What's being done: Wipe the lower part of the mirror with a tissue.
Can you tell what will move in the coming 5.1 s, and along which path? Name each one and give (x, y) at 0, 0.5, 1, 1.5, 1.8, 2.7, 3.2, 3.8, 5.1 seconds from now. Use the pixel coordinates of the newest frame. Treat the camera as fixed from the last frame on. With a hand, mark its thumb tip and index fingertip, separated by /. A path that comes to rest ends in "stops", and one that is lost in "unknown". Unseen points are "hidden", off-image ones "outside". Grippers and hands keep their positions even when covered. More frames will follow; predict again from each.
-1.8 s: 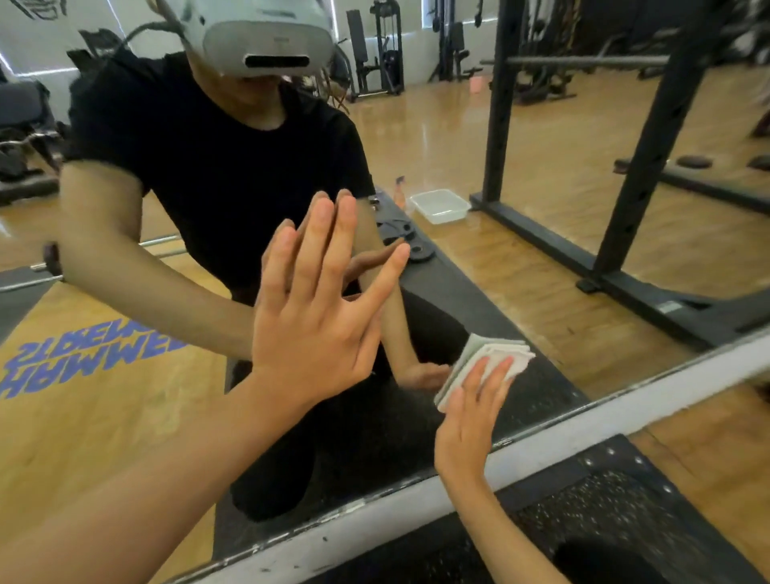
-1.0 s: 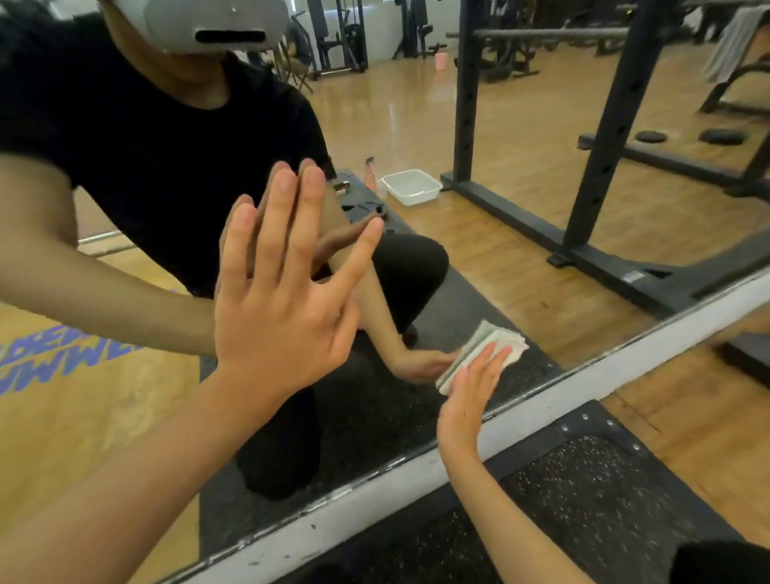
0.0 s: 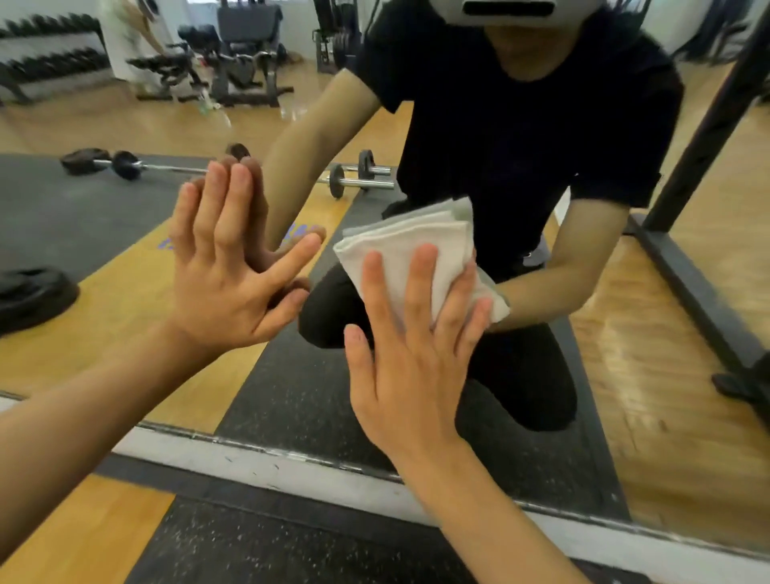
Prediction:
folded white tissue: (415, 267) (510, 190) (510, 54) outside (575, 158) (412, 220) (424, 116) (444, 329) (517, 167)
left hand: (304, 277)/(311, 218) (312, 271)/(320, 211) (310, 268)/(315, 205) (307, 266)/(277, 187) (310, 265)/(284, 189) (310, 268)/(285, 190) (310, 265)/(282, 188) (306, 262)/(278, 188) (315, 277)/(285, 198)
right hand: (361, 318)/(388, 247) (434, 249)/(474, 153) (393, 128)/outside (253, 79)/outside (490, 234)/(515, 131) (356, 276)/(355, 196) (347, 174)/(366, 56) (418, 370)/(403, 317) (467, 217)/(497, 116)

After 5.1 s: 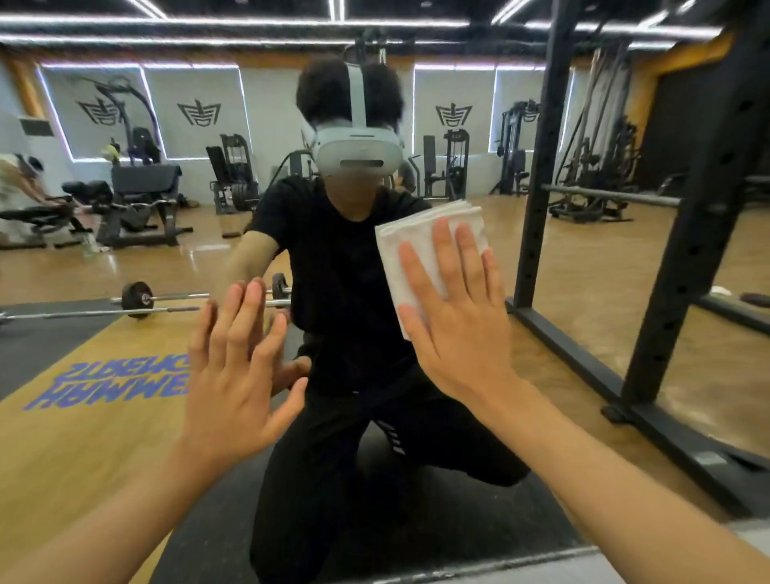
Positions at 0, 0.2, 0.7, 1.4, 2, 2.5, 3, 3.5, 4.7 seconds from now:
folded white tissue: (433, 265) (440, 230) (605, 207) (497, 143) (415, 157) (680, 191) (459, 181) (486, 262) (466, 376)
left hand: (302, 362)/(278, 304) (347, 350)/(326, 297) (398, 339)/(391, 272) (394, 339)/(393, 270) (395, 340)/(388, 275) (395, 340)/(400, 270) (395, 340)/(394, 272) (396, 340)/(390, 273) (389, 333)/(397, 276)
right hand: (410, 297)/(416, 240) (417, 261)/(421, 197) (574, 243)/(590, 180) (481, 197)/(469, 136) (383, 211)/(371, 140) (638, 219)/(658, 158) (440, 229)/(429, 167) (448, 286)/(468, 237) (418, 381)/(458, 351)

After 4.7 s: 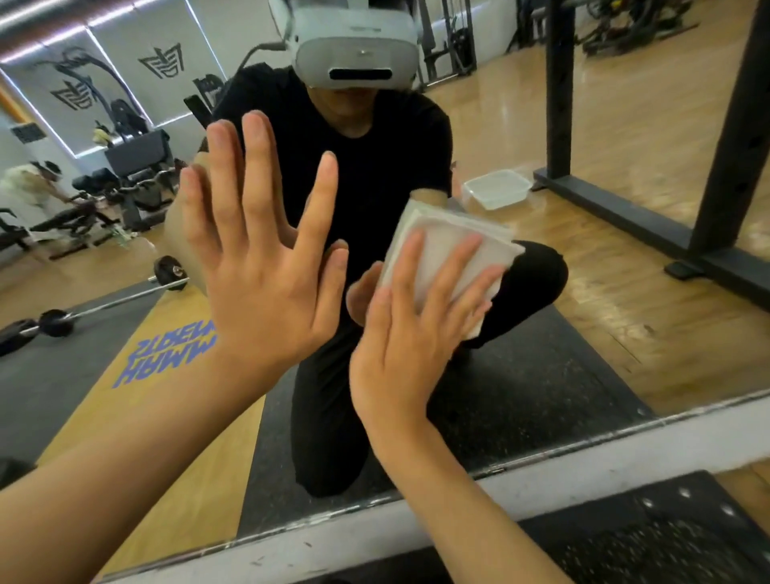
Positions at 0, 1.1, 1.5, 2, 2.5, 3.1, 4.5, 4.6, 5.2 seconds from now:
folded white tissue: (448, 265) (543, 429) (521, 396) (497, 210) (474, 79) outside outside (489, 14) (563, 195)
left hand: (328, 234)/(309, 147) (325, 231)/(306, 150) (327, 234)/(307, 149) (330, 235)/(311, 151) (333, 239)/(314, 155) (333, 236)/(313, 148) (331, 243)/(311, 155) (330, 245)/(312, 159) (425, 229)/(441, 133)
right hand: (386, 288)/(430, 235) (528, 412)/(572, 416) (497, 419)/(525, 380) (441, 274)/(464, 199) (425, 156)/(419, 67) (375, 36)/outside (413, 39)/outside (433, 77)/outside (508, 246)/(520, 175)

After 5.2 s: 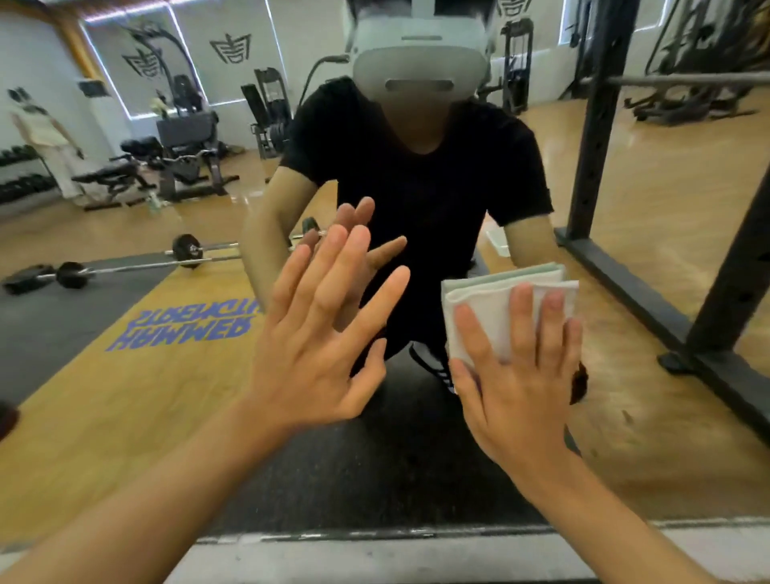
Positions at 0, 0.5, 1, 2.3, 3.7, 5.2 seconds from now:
folded white tissue: (510, 319) (509, 277) (722, 197) outside (593, 334) (515, 367)
left hand: (377, 324)/(396, 259) (405, 321)/(394, 242) (410, 316)/(421, 250) (404, 307)/(391, 233) (399, 314)/(415, 255) (396, 311)/(413, 250)
right hand: (457, 348)/(473, 294) (455, 311)/(472, 245) (650, 219)/(721, 126) outside (544, 319)/(612, 306) (456, 382)/(500, 349)

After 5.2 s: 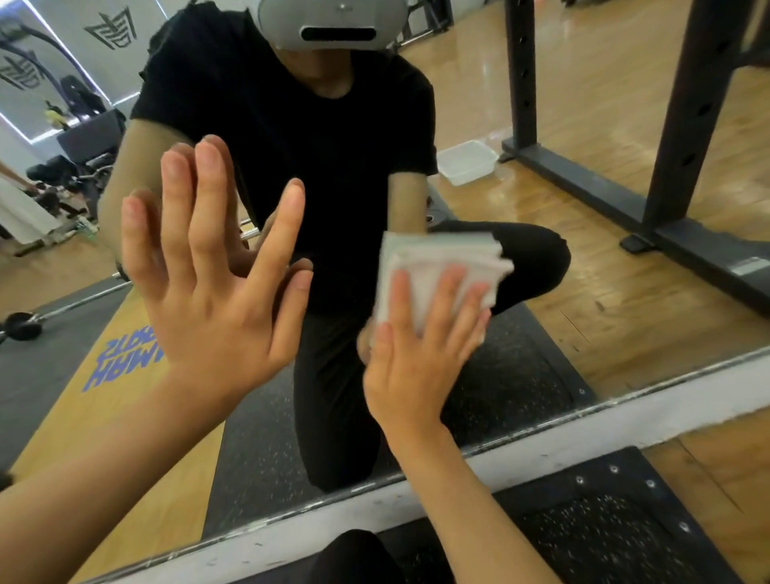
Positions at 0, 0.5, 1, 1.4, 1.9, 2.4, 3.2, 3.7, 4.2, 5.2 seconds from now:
folded white tissue: (440, 281) (446, 373) (547, 335) (564, 357) (500, 124) outside (425, 130) (471, 218) (603, 314) outside
left hand: (287, 255)/(271, 174) (287, 257)/(276, 177) (292, 260)/(276, 178) (293, 258)/(273, 177) (300, 259)/(283, 178) (299, 255)/(279, 174) (295, 253)/(254, 167) (289, 253)/(247, 170) (293, 260)/(252, 176) (359, 184)/(335, 85)
right hand: (387, 315)/(418, 265) (416, 388)/(459, 357) (518, 328)/(571, 316) (537, 368)/(590, 344) (441, 201)/(458, 115) outside (421, 214)/(369, 164) (445, 276)/(424, 226) (560, 327)/(611, 292) (567, 52)/outside

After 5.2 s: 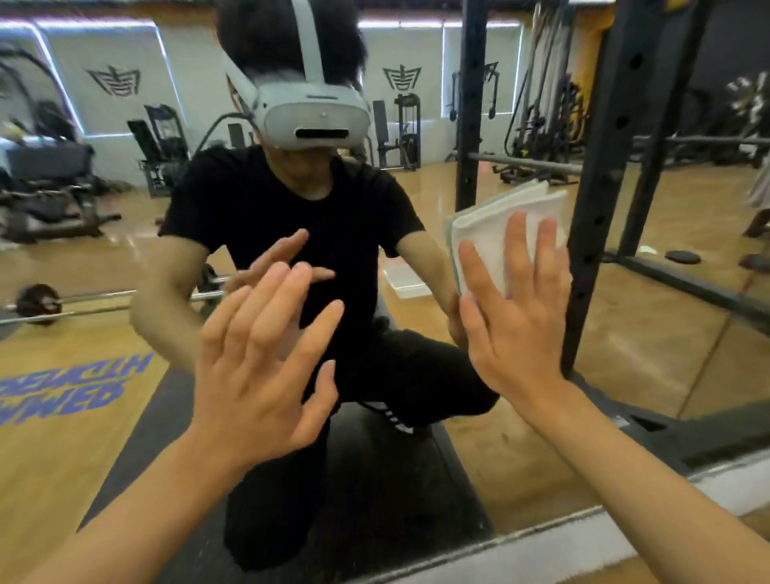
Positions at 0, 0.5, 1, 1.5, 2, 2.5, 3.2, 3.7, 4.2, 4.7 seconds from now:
folded white tissue: (508, 241) (498, 185) (494, 166) (648, 134) (612, 121) (441, 151) (494, 174) (494, 198) (494, 301) (513, 449)
left hand: (324, 342)/(324, 285) (383, 320)/(383, 248) (382, 315)/(379, 244) (386, 315)/(385, 242) (381, 313)/(380, 244) (382, 315)/(379, 247) (388, 315)/(381, 243) (379, 314)/(379, 244) (400, 335)/(396, 260) (398, 347)/(401, 271)
right hand: (468, 284)/(474, 227) (461, 241)/(464, 175) (453, 218)/(455, 146) (609, 167)/(633, 103) (578, 182)/(573, 115) (397, 209)/(383, 131) (455, 234)/(445, 167) (465, 249)/(452, 192) (452, 328)/(465, 275) (485, 450)/(529, 431)

